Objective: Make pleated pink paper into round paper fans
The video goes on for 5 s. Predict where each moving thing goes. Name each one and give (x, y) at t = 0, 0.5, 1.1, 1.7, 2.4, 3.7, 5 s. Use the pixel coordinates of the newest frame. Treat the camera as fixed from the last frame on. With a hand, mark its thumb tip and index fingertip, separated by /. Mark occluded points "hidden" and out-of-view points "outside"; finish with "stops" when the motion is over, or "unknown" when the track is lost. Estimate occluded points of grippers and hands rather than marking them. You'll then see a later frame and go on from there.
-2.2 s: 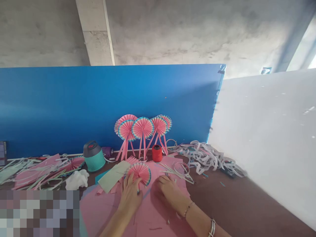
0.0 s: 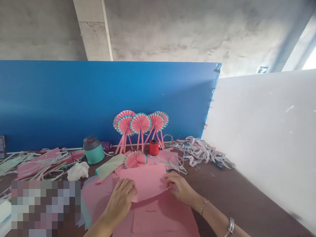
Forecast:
left hand: (128, 195)/(137, 196) (130, 200)/(131, 205) (127, 198)/(129, 204) (127, 200)/(129, 204) (129, 200)/(148, 199) (122, 212)/(132, 204) (117, 209)/(140, 198)
right hand: (173, 189)/(169, 190) (166, 190)/(166, 196) (165, 188)/(168, 195) (168, 189)/(169, 193) (163, 194)/(156, 195) (164, 195)/(157, 195) (163, 192)/(157, 192)

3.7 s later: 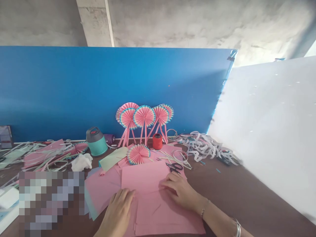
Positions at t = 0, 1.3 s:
left hand: (125, 203)/(135, 196) (120, 200)/(143, 191)

